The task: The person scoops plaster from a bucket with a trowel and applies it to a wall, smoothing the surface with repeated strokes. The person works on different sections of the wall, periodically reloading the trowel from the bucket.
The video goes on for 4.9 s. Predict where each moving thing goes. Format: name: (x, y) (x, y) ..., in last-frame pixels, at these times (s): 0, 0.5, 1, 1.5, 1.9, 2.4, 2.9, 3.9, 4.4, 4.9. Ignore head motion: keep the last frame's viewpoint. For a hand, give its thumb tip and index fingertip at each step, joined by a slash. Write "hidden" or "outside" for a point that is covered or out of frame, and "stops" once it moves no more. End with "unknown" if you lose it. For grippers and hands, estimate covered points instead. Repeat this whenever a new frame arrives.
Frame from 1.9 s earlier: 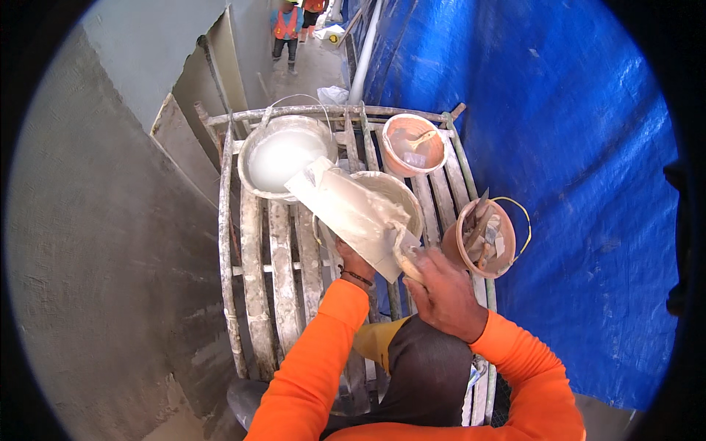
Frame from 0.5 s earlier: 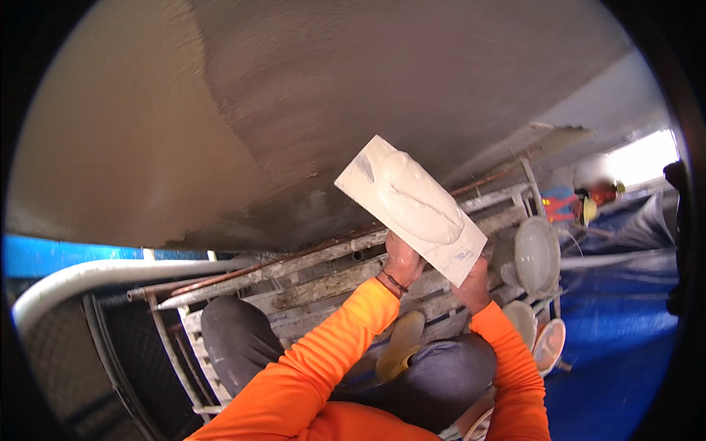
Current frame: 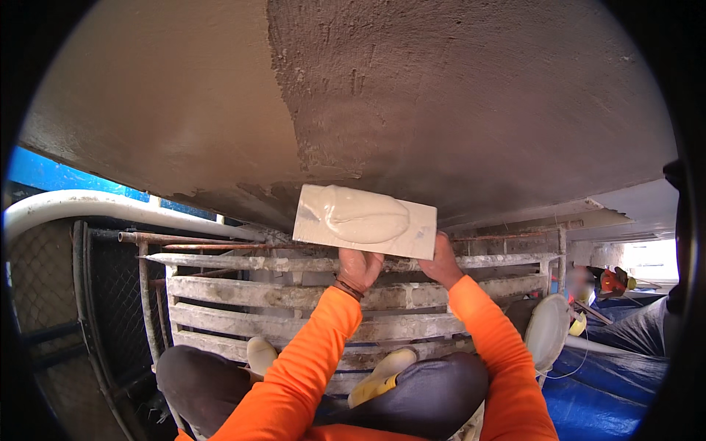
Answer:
rectangular steel plastering trowel with yellow handle: (365, 223) (357, 187) (408, 72) (464, 104) (372, 228) (357, 184) (378, 161) (385, 191) (375, 163) (385, 153)
left hand: (347, 218)/(371, 207) (361, 196)/(361, 194) (456, 112)/(431, 118) (495, 171)/(465, 123) (377, 255)/(366, 235) (313, 344)/(307, 317) (332, 348)/(329, 323) (325, 362)/(323, 333) (324, 366)/(321, 339) (325, 371)/(326, 342)
right hand: (414, 246)/(408, 237) (389, 215)/(391, 207) (456, 163)/(498, 131) (487, 204)/(493, 156) (378, 260)/(374, 243) (358, 212)/(356, 197) (385, 196)/(378, 171) (395, 221)/(389, 205) (381, 201)/(374, 181) (398, 191)/(383, 168)

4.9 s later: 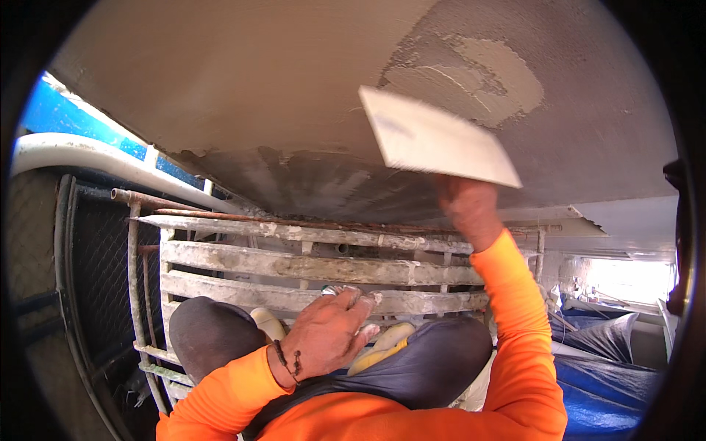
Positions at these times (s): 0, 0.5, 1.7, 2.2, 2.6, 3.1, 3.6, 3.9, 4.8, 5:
rectangular steel plastering trowel with yellow handle: (437, 138) (361, 151) (416, 100) outside hidden (411, 183) (451, 155) (501, 100) hidden hidden
right hand: (440, 171)/(436, 149) (363, 182)/(361, 165) (413, 152)/(416, 132) (566, 68)/(568, 39) unknown

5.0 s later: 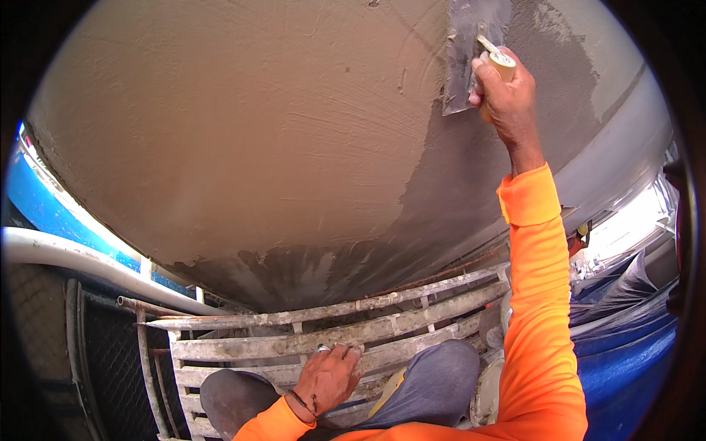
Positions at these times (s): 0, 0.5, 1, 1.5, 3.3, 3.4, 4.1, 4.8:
rectangular steel plastering trowel with yellow handle: (474, 50) (330, 169) (319, 248) (349, 252) (545, 336) (549, 352) outside outside
left hand: (358, 374)/(357, 353) (358, 375)/(357, 352) (358, 371)/(354, 346) (357, 371)/(355, 349) (379, 350)/(370, 346) (384, 352)/(375, 348) (472, 405)/(463, 402) (476, 420)/(472, 421)
right hand: (469, 61)/(470, 63) (338, 206)/(346, 191) (324, 266)/(324, 260) (349, 274)/(354, 262) (547, 343)/(546, 343) (559, 355)/(557, 355) outside outside

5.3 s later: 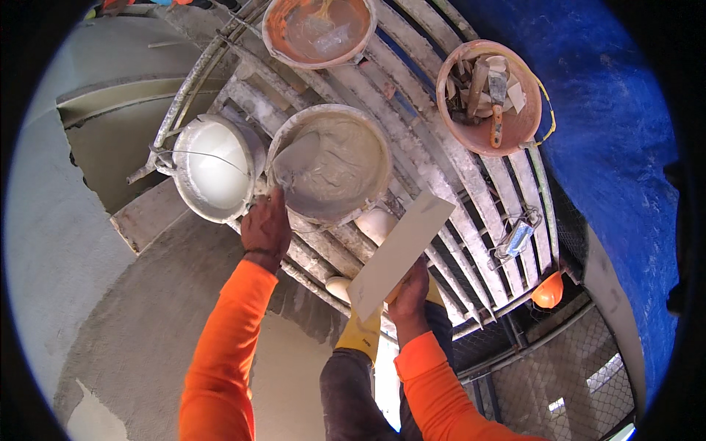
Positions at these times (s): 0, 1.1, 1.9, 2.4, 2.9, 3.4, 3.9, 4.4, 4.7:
rectangular steel plastering trowel with yellow handle: (400, 255) (367, 218) (394, 195) (357, 237) (297, 292) (274, 297) (244, 346) (221, 437) outside
small scooping trowel with wooden handle: (287, 173) (307, 231) (323, 196) stops
left hand: (283, 209)/(276, 194) (309, 264)/(297, 248) (308, 239)/(306, 225) (331, 290)/(317, 281) (376, 395)/(366, 390) (365, 394)/(357, 389) (372, 390)/(364, 384) (373, 421)/(362, 417) (372, 422)/(362, 416)
right hand: (420, 252)/(404, 242) (384, 205)/(360, 202) (388, 199)/(366, 196) (358, 233)/(344, 232) (298, 289)/(295, 290) (267, 288)/(270, 291) (240, 339)/(251, 344) (221, 439)/(233, 432) outside

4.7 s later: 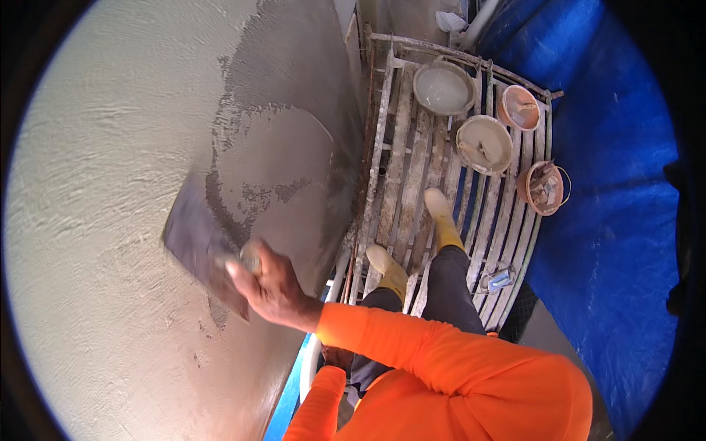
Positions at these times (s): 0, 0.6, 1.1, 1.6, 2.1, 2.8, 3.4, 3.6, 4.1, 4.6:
rectangular steel plastering trowel with yellow handle: (206, 243) (340, 183) (325, 199) (329, 170) (303, 189) (322, 214) (296, 200) (278, 209) (262, 266) (330, 163)
left hand: (355, 332)/(344, 322) (388, 298)/(377, 291) (393, 296)/(383, 290) (389, 296)/(380, 290) (392, 306)/(385, 299) (387, 304)/(379, 297) (381, 318)/(374, 312) (374, 333)/(367, 327) (350, 354)/(342, 348) (368, 360)/(361, 359)
right hand: (226, 268)/(243, 265) (349, 174)/(345, 183) (335, 196)/(333, 203) (337, 162)/(335, 170) (314, 196)/(317, 202) (330, 207)/(327, 216) (306, 195)/(308, 206) (290, 208)/(295, 220) (280, 244)/(282, 249) (339, 154)/(337, 164)

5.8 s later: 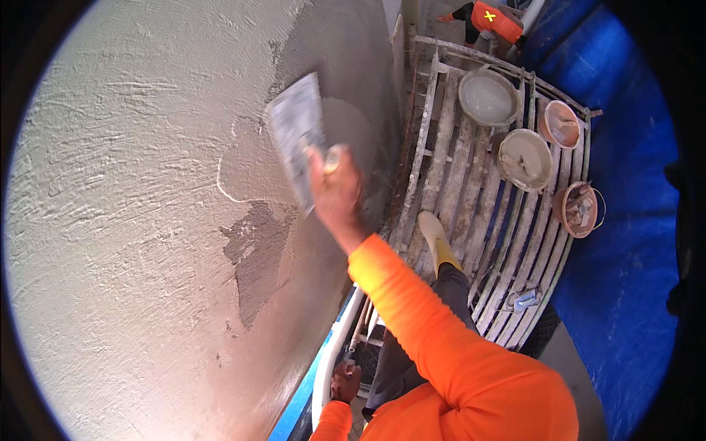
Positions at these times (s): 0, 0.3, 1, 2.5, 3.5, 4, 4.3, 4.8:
rectangular steel plastering trowel with yellow handle: (298, 141) (317, 148) (242, 159) (286, 211) (265, 339) (441, 271) (470, 263) (489, 246)
left hand: (358, 368)/(352, 363) (368, 362)/(361, 357) (356, 369)/(350, 364) (348, 381)/(344, 377) (355, 380)/(350, 376) (357, 360)/(352, 356) (376, 326)/(369, 330) (502, 166)/(503, 160)
right hand: (310, 157)/(327, 160) (328, 139)/(335, 153) (276, 171)/(297, 163) (297, 224)/(311, 221) (282, 351)/(293, 341) (446, 269)/(424, 272) (476, 264)/(463, 262) (494, 244)/(486, 242)

